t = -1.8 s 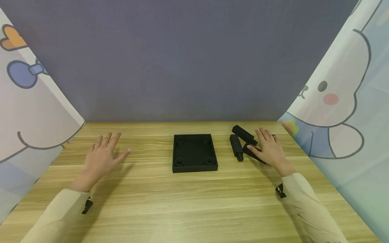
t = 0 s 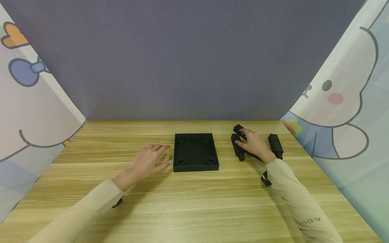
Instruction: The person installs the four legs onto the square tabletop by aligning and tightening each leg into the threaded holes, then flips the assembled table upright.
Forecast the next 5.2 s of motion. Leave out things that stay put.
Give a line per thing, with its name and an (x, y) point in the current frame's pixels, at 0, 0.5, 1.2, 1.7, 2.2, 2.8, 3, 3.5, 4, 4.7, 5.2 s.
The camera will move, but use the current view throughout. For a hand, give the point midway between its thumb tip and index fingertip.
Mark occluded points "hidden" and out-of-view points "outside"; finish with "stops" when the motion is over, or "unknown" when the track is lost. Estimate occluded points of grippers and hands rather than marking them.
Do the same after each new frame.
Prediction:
black square table leg: (238, 147) (238, 147) (238, 147) (238, 147) (238, 147) (239, 145) (239, 145) (239, 143) (239, 139) (233, 132) (225, 130)
left hand: (168, 156) (175, 159) (178, 164) stops
right hand: (239, 137) (237, 136) (236, 137) (235, 137) (235, 137) (237, 134) (238, 133) (239, 132) (240, 129) (235, 122) (227, 121)

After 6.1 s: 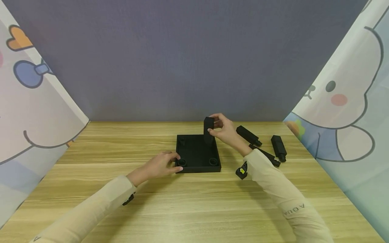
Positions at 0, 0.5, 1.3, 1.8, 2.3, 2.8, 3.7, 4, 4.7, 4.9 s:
black square table leg: (208, 132) (200, 131) (190, 124) (184, 126) (183, 128) stops
right hand: (209, 124) (200, 123) (190, 117) (184, 118) (182, 121) (181, 124) stops

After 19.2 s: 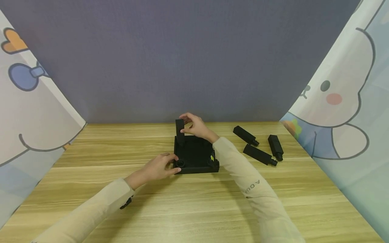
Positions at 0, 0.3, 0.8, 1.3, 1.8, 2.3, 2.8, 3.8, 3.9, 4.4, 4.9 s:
right hand: (178, 125) (178, 125) (178, 125) (176, 125) (176, 125) (177, 125) (181, 124) (197, 131) (199, 131) (211, 135) (224, 139)

